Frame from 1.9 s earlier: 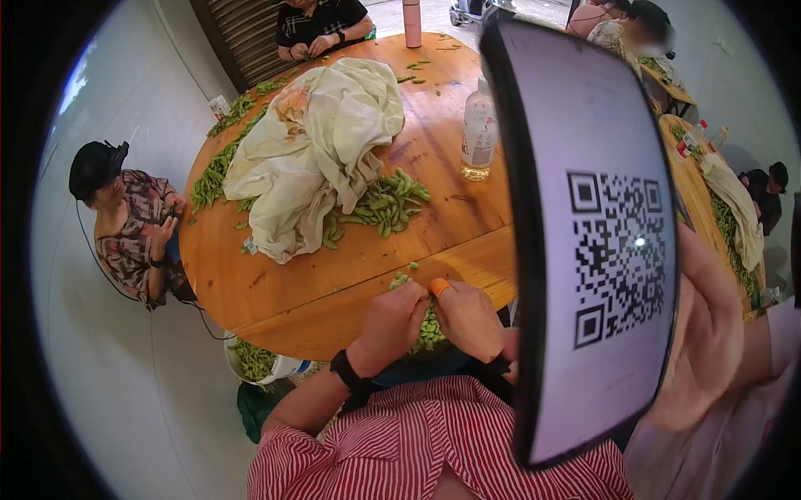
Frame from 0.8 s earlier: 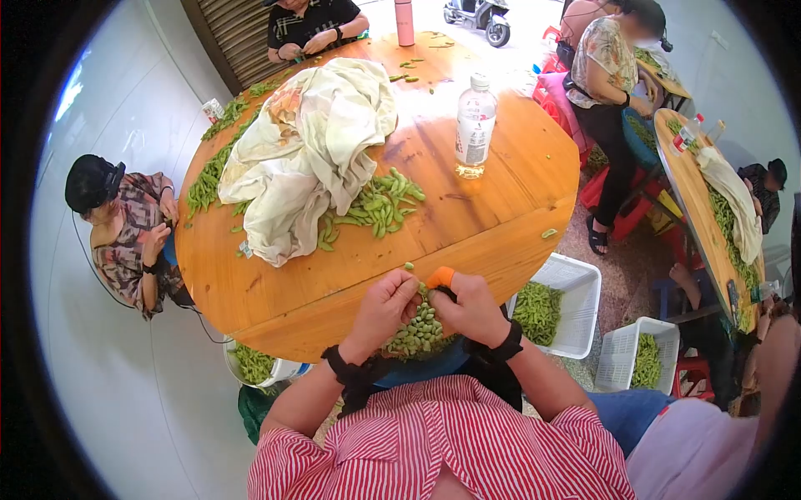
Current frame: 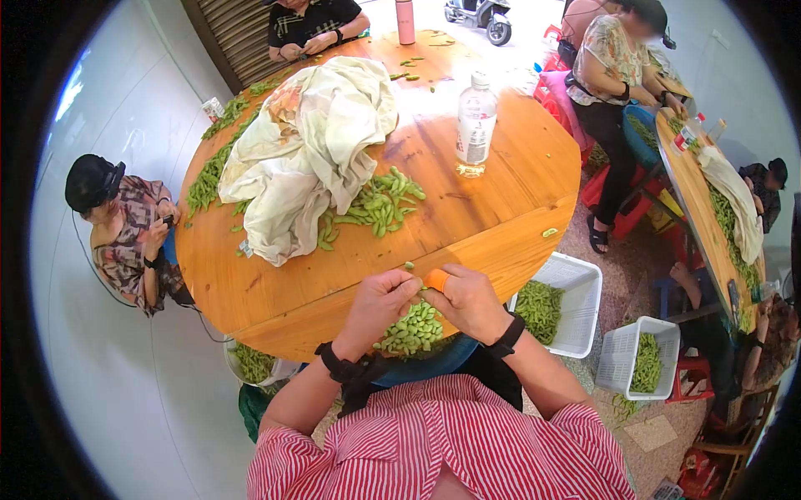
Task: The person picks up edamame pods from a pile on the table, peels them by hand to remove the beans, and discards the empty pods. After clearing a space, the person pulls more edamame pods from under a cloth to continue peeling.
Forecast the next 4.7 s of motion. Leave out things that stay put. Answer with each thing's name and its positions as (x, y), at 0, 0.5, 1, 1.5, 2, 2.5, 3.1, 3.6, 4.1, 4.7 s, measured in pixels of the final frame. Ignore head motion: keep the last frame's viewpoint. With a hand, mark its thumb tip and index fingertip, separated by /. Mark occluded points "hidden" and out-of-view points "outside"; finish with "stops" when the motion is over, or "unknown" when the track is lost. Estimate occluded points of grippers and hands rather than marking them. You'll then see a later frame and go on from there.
stained white cloth: (312, 152) (312, 152) (312, 152) (312, 152) (305, 135) (299, 107) (302, 107) (306, 108) (316, 111) (308, 124)
small black pod cutter: (431, 290) (502, 272) (568, 284) (498, 273) (487, 269) (493, 267) (493, 267) (496, 268) (498, 270) hidden
bunch of edamame pods: hidden hidden hidden hidden hidden (332, 157) (332, 157) (332, 157) (353, 149) (371, 149)
left hand: (418, 280)/(420, 293) (402, 281)/(402, 274) (405, 278)/(412, 273) (382, 210)/(378, 200) (344, 195)/(339, 179) (268, 165)/(256, 134) (271, 150)/(266, 145) (307, 143)/(285, 149) (356, 131)/(346, 121) (372, 121)/(370, 112)
right hand: (425, 298)/(437, 289) (492, 272)/(496, 266) (571, 286)/(568, 275) (498, 274)/(493, 266) (485, 270)/(481, 264) (489, 267)/(484, 261) stops

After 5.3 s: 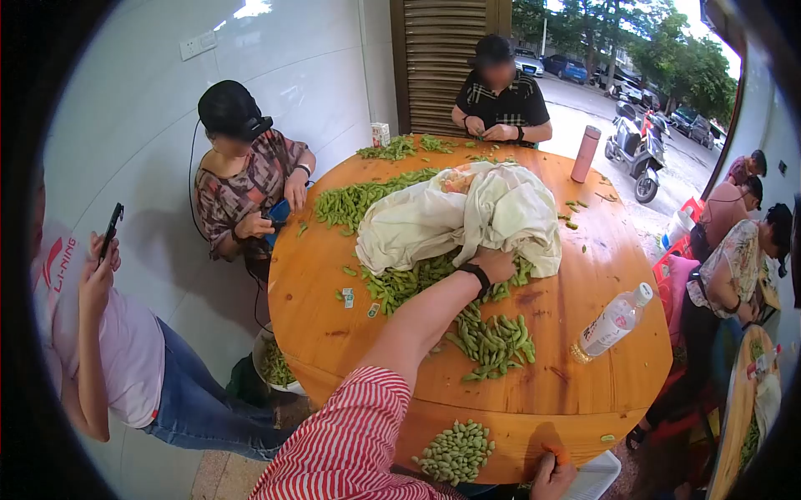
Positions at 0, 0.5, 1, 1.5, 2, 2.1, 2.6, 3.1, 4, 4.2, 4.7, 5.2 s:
bunch of edamame pods: (507, 281) (504, 326) (496, 331) (499, 345) (503, 343) (502, 346) (497, 354) (479, 351) stops
left hand: (514, 265)/(512, 249) (498, 315)/(500, 311) (472, 297)/(482, 289) (510, 349)/(509, 322) (542, 331)/(532, 305) (536, 336)/(523, 312) (509, 337)/(503, 314) (454, 322)/(448, 310) (426, 333)/(432, 323) (406, 310)/(414, 299) (417, 307)/(411, 294) (445, 326)/(452, 318)

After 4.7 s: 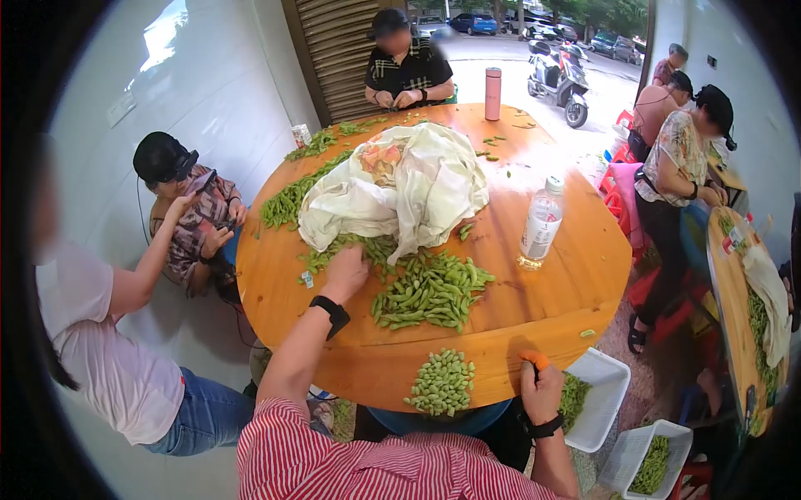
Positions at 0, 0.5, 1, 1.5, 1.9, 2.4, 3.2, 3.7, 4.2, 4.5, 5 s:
small black pod cutter: (533, 370) (534, 371) (533, 369) (533, 370) (532, 369) (533, 370) (532, 370) (523, 378) (515, 386) (509, 391) (480, 360)
green edamame pod: hidden hidden hidden hidden hidden hidden hidden hidden hidden (403, 327) (463, 349)
left hand: (366, 267)/(358, 258) (393, 274)/(397, 265) (358, 239)/(349, 236) (396, 284)/(390, 279) (368, 238)/(368, 221) (398, 240)/(400, 229) (432, 353)/(437, 334) (453, 404)/(450, 366) (404, 333)/(405, 318) (405, 334)/(405, 323) (459, 359)/(456, 351)
right hand: (530, 363)/(527, 356) (529, 364)/(525, 356) (528, 363)/(526, 357) (528, 364)/(526, 356) (527, 364)/(526, 357) (529, 364)/(528, 356) (527, 364)/(526, 357) (475, 434)/(476, 426) (481, 434)/(480, 424) (498, 395)/(497, 386) (469, 362)/(465, 357)

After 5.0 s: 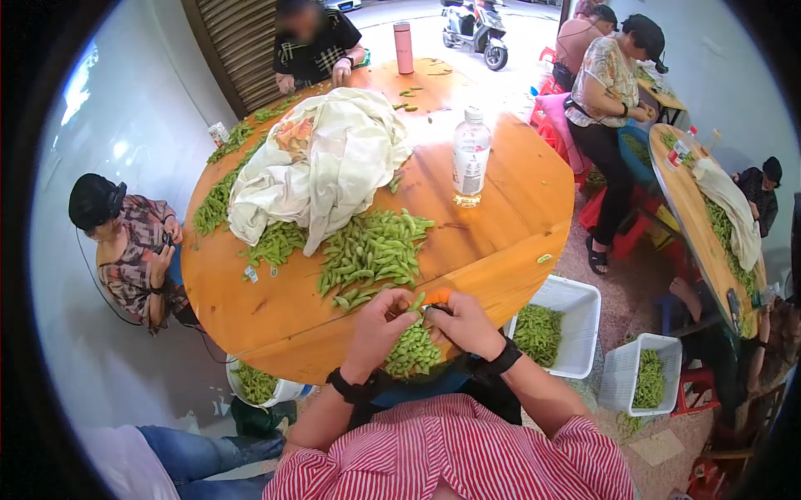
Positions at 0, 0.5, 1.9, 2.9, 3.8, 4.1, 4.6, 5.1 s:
small black pod cutter: (438, 309) (443, 308) (445, 301) (440, 296) (434, 298) (434, 302) (441, 304) (502, 256)
green edamame pod: (418, 301) (419, 305) (427, 298) (424, 296) (418, 298) (418, 301) (420, 305) (486, 261)
left hand: (416, 313)/(411, 306) (418, 317)/(408, 308) (421, 309)/(416, 301) (427, 296)/(416, 302) (413, 299)/(417, 291) (410, 300)/(415, 292) (408, 307)/(416, 300) (385, 303)/(389, 295)
right hand: (427, 313)/(422, 309) (432, 312)/(426, 309) (435, 304)/(431, 305) (429, 303)/(436, 295) (428, 301)/(441, 299) (428, 304)/(441, 303) (435, 305)/(446, 304) (504, 259)/(503, 253)

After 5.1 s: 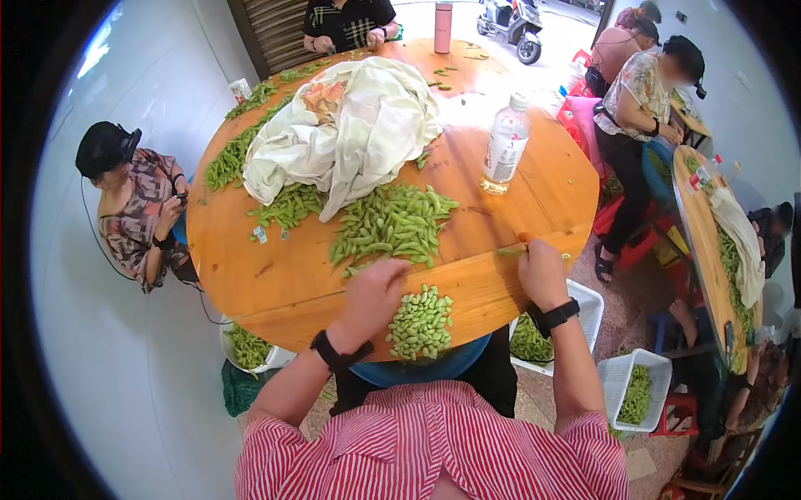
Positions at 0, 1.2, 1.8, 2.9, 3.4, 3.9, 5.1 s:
small black pod cutter: (524, 249) (453, 294) (457, 297) (459, 298) (447, 297) (502, 252) (445, 299)
green edamame pod: hidden (439, 290) (439, 299) (438, 296) (437, 299) (492, 248) (492, 251)
left hand: (403, 280)/(407, 272) (430, 292)/(430, 291) (426, 290)/(430, 292) (431, 288)/(430, 299) (433, 288)/(437, 305) (414, 288)/(411, 281) (432, 306)/(429, 294)
right hand: (526, 252)/(525, 245) (448, 296)/(448, 284) (446, 302)/(443, 296) (445, 300)/(449, 291) (440, 300)/(453, 297) (501, 255)/(503, 244) (446, 305)/(449, 299)

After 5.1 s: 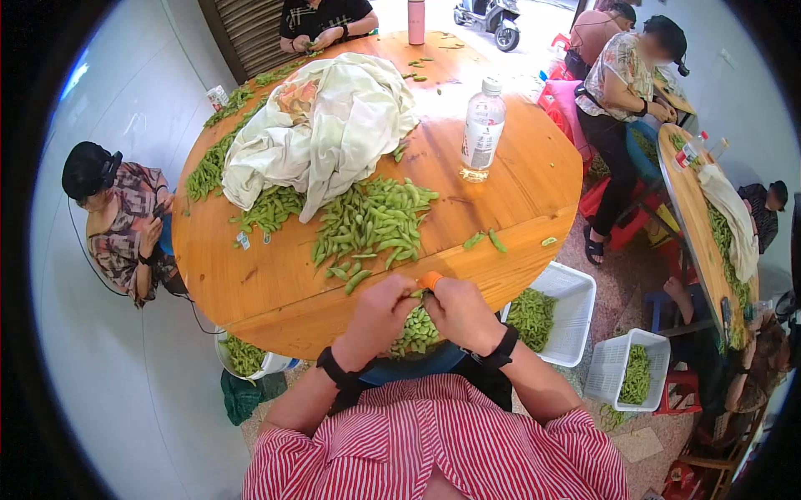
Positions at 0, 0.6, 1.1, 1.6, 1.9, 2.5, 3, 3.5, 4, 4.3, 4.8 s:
small black pod cutter: (428, 292) (434, 289) (435, 289) (431, 287) (471, 248) (442, 281) (440, 290) (442, 290) (439, 288) (441, 286) (444, 305)
green edamame pod: (417, 292) (416, 289) (417, 288) (417, 297) (466, 244) (465, 233) stops
green edamame pod: (357, 280) (357, 280) (357, 280) (357, 280) (357, 280) (357, 279) (415, 285) (422, 284) stops
left hand: (416, 300)/(411, 288) (414, 288)/(409, 282) (408, 282)/(417, 289) (410, 280)/(416, 293) (411, 312)/(410, 303) (363, 290)/(356, 279) (419, 299)/(411, 284) (423, 299)/(413, 289) (424, 301)/(414, 294) (414, 297)/(410, 290) (418, 292)/(413, 291)
right hand: (430, 299)/(432, 292) (427, 294)/(432, 290) (421, 295)/(426, 282) (422, 292)/(431, 285) (467, 253)/(468, 239) (437, 285)/(438, 276) (432, 295)/(434, 296) (436, 292)/(438, 294) (436, 289)/(435, 282) (431, 292)/(431, 289) (430, 292)/(427, 298)

